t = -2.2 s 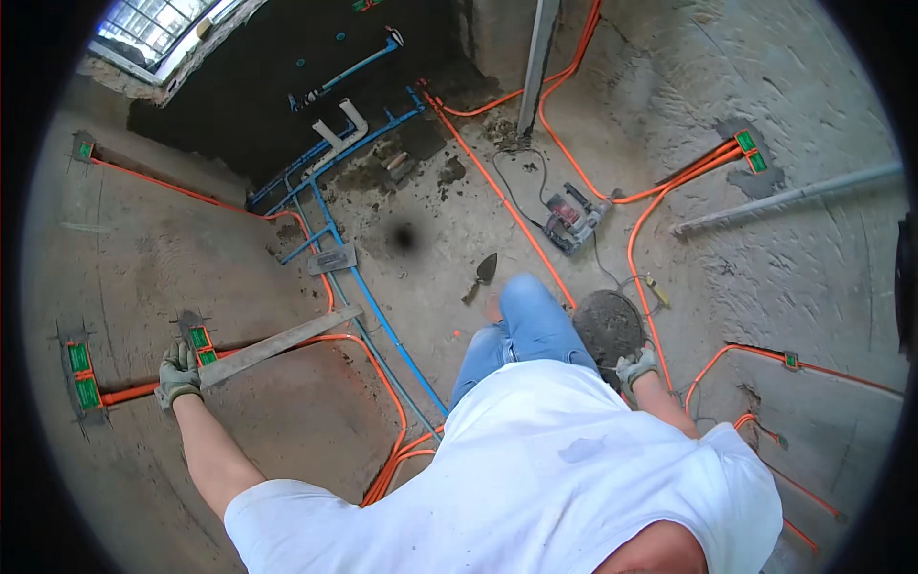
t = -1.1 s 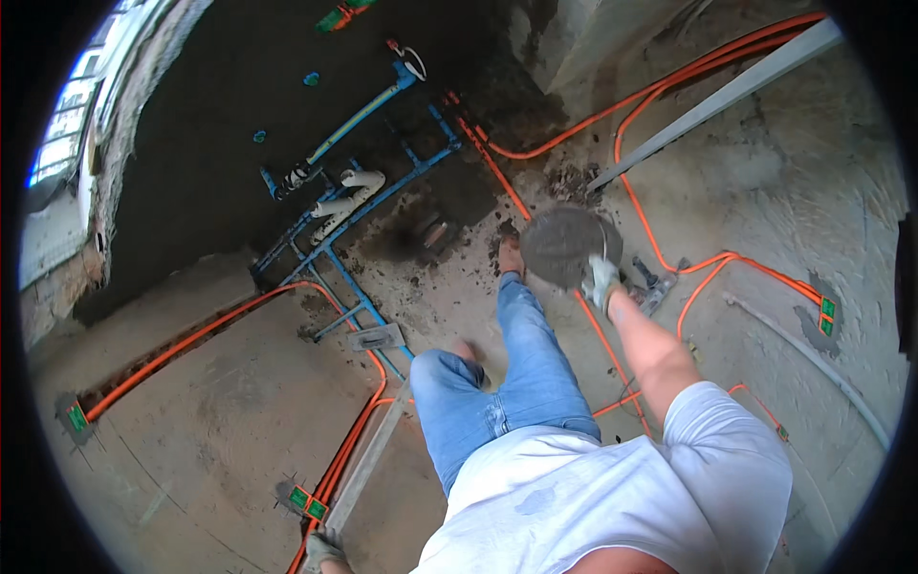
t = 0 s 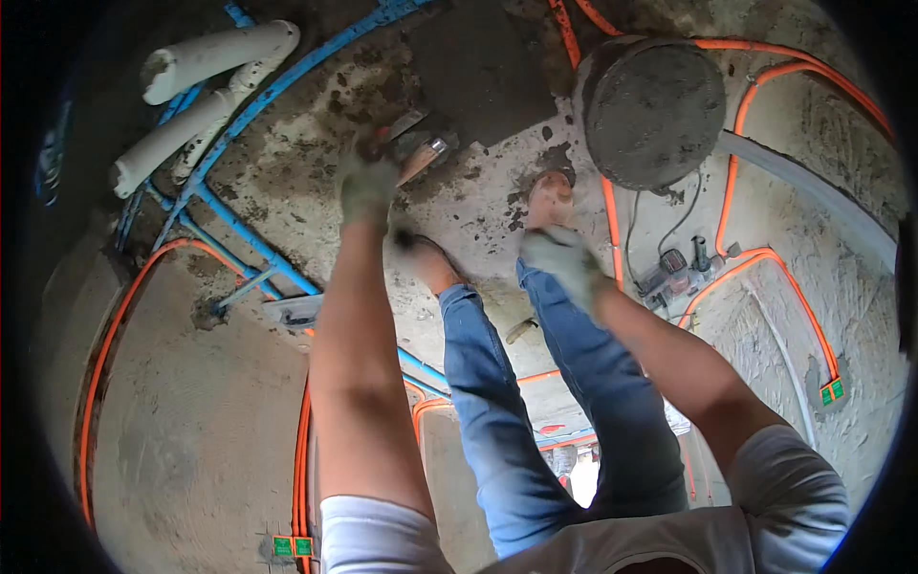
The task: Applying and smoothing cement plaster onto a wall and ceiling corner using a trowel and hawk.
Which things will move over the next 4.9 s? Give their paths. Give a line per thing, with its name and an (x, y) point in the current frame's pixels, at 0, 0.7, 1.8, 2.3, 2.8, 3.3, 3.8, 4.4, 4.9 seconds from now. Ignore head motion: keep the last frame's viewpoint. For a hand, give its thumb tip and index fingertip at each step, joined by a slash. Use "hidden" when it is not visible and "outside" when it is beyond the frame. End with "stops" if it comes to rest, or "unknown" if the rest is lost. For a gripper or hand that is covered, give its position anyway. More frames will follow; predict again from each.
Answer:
square plastering hawk: (480, 72) (426, 165) (528, 162) (522, 169) (520, 170) (557, 266) hidden hidden hidden
rectangular steel trowel with wooden handle: (419, 161) (578, 279) (742, 148) (733, 199) (669, 213) (767, 429) hidden hidden hidden
left hand: (389, 149)/(377, 136) (367, 247)/(366, 226) (458, 220)/(440, 205) (450, 222)/(438, 206) (458, 227)/(440, 209) (481, 344)/(460, 315) outside unknown
right hand: (536, 239)/(528, 235) (576, 322)/(580, 324) (714, 170)/(718, 170) (703, 240)/(708, 230) (642, 268)/(640, 255) (686, 458)/(679, 454) unknown

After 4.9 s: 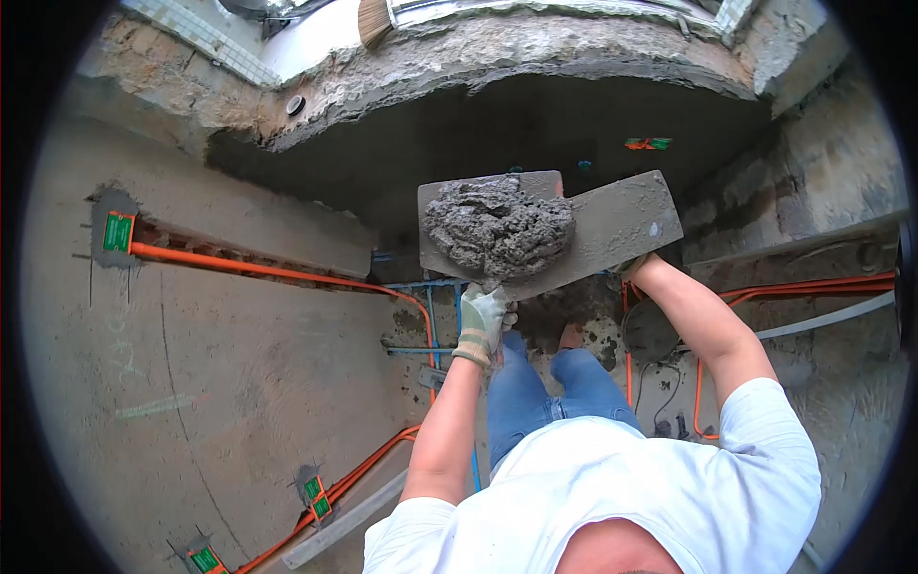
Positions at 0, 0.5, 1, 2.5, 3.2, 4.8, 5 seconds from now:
square plastering hawk: (492, 225) (434, 197) (442, 186) (429, 192) (466, 185) (468, 199) (516, 126)
rectangular steel trowel with wooden handle: (595, 232) (521, 174) (498, 103) (457, 123) (530, 116) (512, 147) (588, 101)
left hand: (499, 287)/(502, 290) (445, 227)/(455, 232) (457, 222)/(456, 224) (465, 221)/(463, 227) (478, 229)/(472, 236) (525, 222)/(532, 210) (544, 210)/(543, 202)
right hand: (574, 246)/(570, 224) (504, 186)/(511, 172) (482, 142)/(491, 149) (445, 126)/(443, 147) (538, 156)/(550, 167) (519, 187)/(518, 164) (550, 164)/(544, 159)

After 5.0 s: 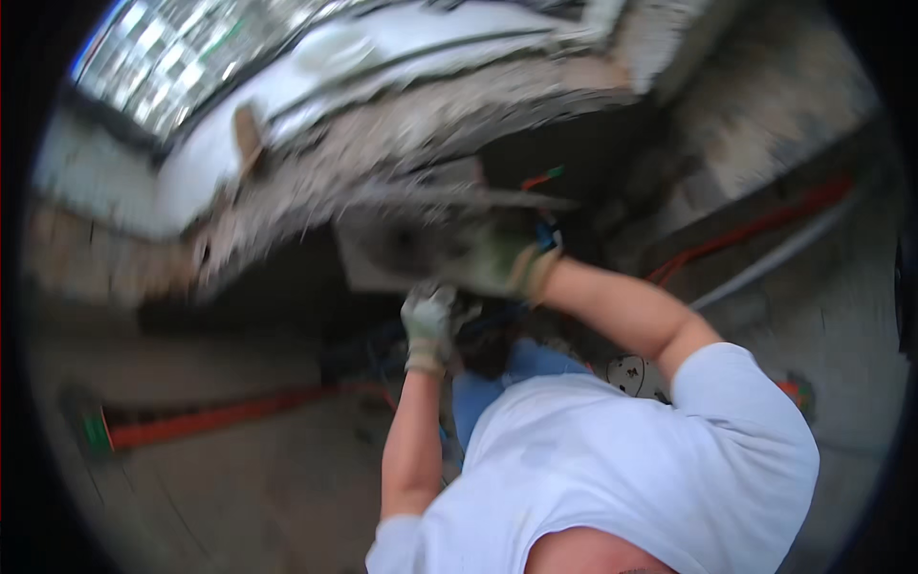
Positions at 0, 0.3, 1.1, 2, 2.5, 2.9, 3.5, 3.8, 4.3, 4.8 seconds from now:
square plastering hawk: (406, 237) (405, 255) (396, 320) (414, 313) (441, 277) (409, 271) (387, 269) (425, 354) (332, 329) (329, 312)
rectangular steel trowel with wooden handle: (466, 201) (470, 209) (419, 244) (438, 237) (505, 198) (494, 272) (447, 244) (403, 291) (315, 265) (379, 218)
left hand: (458, 307)/(454, 300) (433, 322)/(429, 319) (424, 353)/(424, 357) (443, 344)/(441, 349) (471, 308)/(467, 315) (470, 311)/(471, 309) (420, 336)/(411, 329) (428, 392)/(427, 391) (358, 356)/(360, 362) (360, 346)/(360, 351)
right hand: (449, 280)/(443, 274) (485, 249)/(496, 232) (420, 265)/(428, 252) (443, 251)/(449, 245) (496, 225)/(493, 210) (516, 291)/(512, 274) (463, 279)/(464, 259) (400, 311)/(393, 287) (321, 298)/(333, 287) (375, 263)/(384, 263)

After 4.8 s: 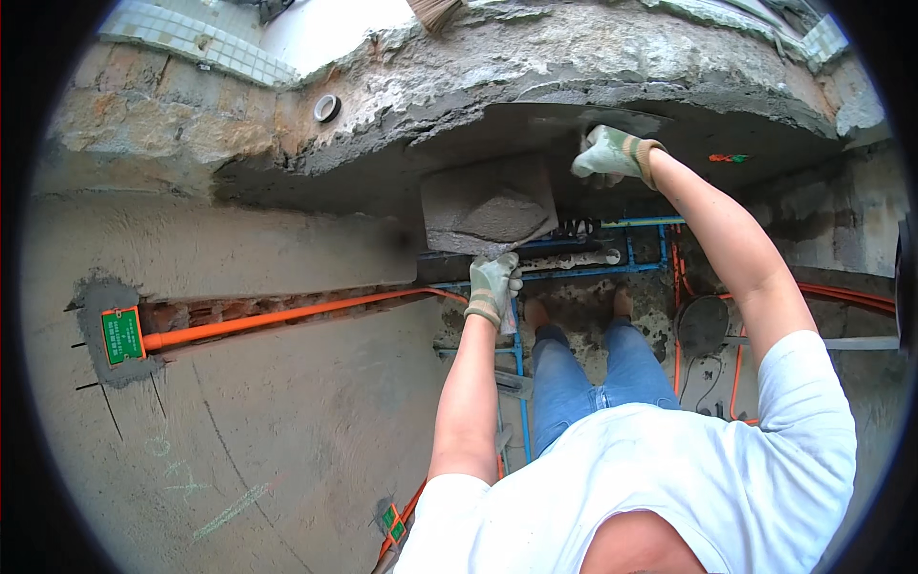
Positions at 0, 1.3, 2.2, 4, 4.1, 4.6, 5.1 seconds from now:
square plastering hawk: (488, 205) (561, 226) (474, 241) (517, 228) (524, 225) (591, 210) (652, 178)
rectangular steel trowel with wooden handle: (602, 123) (606, 139) (549, 161) (591, 175) (609, 171) (752, 161) (749, 170)
left hand: (515, 257)/(511, 262) (571, 294)/(565, 286) (494, 304)/(490, 306) (558, 295)/(553, 305) (560, 294)/(554, 302) (607, 281)/(603, 287) (662, 260)/(660, 253)
right hand: (582, 173)/(589, 176) (609, 183)/(622, 163) (514, 122)/(509, 149) (580, 130)/(578, 165) (591, 133)/(582, 167) (741, 150)/(735, 177) (751, 210)/(754, 183)

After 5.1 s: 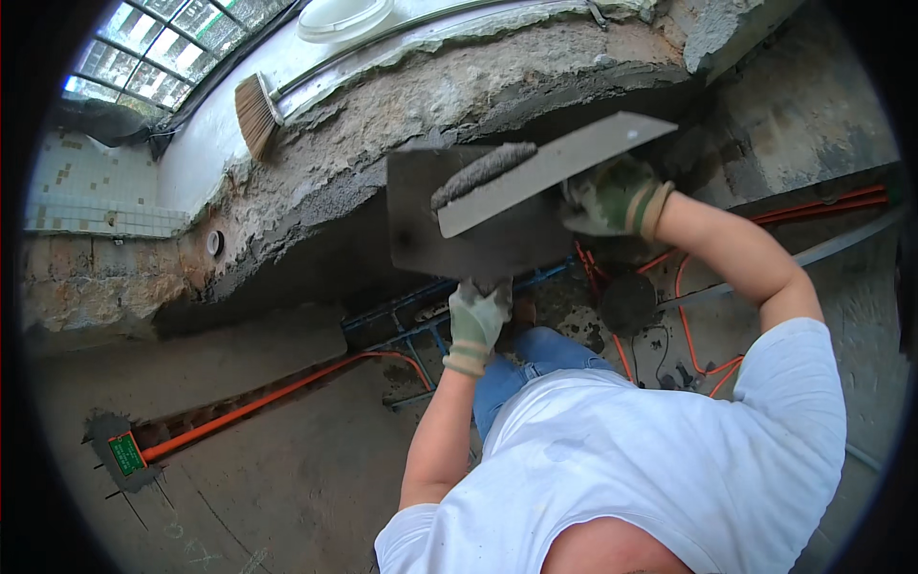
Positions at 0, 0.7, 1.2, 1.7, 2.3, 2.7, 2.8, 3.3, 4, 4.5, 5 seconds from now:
square plastering hawk: (473, 215) (426, 277) (418, 284) (424, 278) (405, 305) (397, 320) (398, 318) (427, 293) (569, 206) (595, 242) (539, 352)
rectangular steel trowel with wooden handle: (555, 172) (482, 193) (585, 148) (573, 163) (444, 219) (440, 207) (443, 204) (568, 145) (694, 132) (684, 272) (650, 393)
left hand: (504, 285)/(501, 279) (454, 331)/(450, 338) (448, 337)/(442, 342) (451, 334)/(448, 336) (450, 348)/(448, 348) (434, 361)/(432, 363) (434, 360)/(432, 363) (463, 338)/(460, 341) (597, 254)/(593, 259) (590, 308)/(593, 304) (519, 379)/(525, 384)
right hand: (565, 211)/(568, 181) (469, 167)/(475, 201) (577, 115)/(579, 139) (563, 131)/(564, 159) (429, 206)/(432, 242) (438, 242)/(451, 268) (447, 241)/(463, 257) (573, 176)/(582, 177) (682, 165)/(689, 171) (662, 293)/(664, 306) (636, 400)/(636, 412)

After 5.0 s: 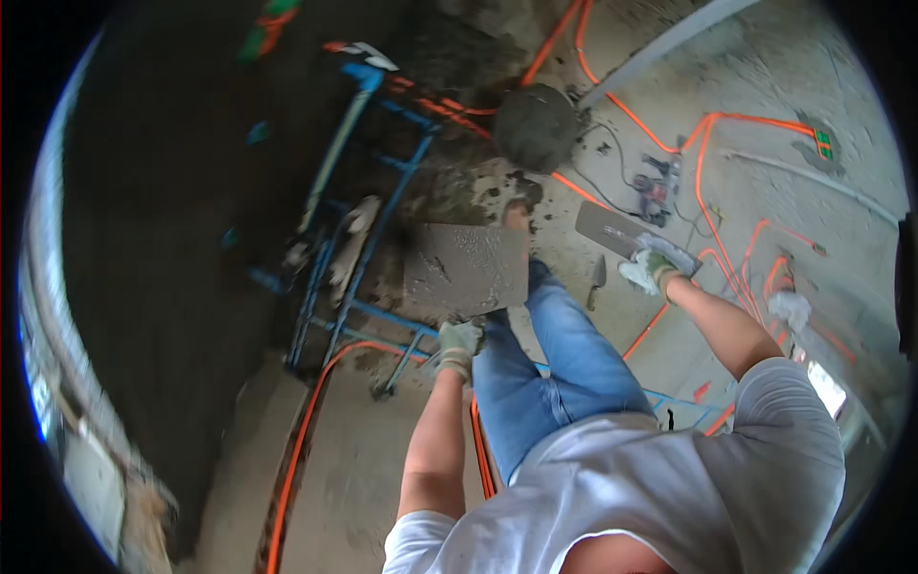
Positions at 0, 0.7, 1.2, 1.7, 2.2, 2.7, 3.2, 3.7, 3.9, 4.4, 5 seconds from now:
square plastering hawk: (465, 268) (507, 206) (505, 205) (480, 225) (339, 245) (265, 455) (228, 501) (216, 460) (226, 452) (240, 461) (215, 446)
rectangular steel trowel with wooden handle: (635, 241) (568, 143) (558, 140) (546, 199) (497, 298) (323, 412) (252, 400) (122, 422) (150, 513) (196, 525) (170, 497)
left hand: (465, 315)/(477, 316) (493, 248)/(484, 249) (473, 241)/(471, 240) (456, 270)/(463, 270) (431, 307)/(443, 311) (388, 448)/(381, 439) (308, 507)/(310, 502) (269, 472)/(272, 466) (277, 466)/(280, 463) (287, 470)/(291, 466) (259, 456)/(265, 456)
right hand: (622, 263)/(631, 273) (554, 170)/(560, 171) (545, 157)/(552, 156) (547, 249)/(564, 242) (553, 355)/(568, 324) (445, 442)/(442, 399) (260, 417)/(226, 393) (163, 445)/(156, 420) (179, 526)/(192, 520) (180, 532)/(195, 530) (149, 488)/(175, 501)

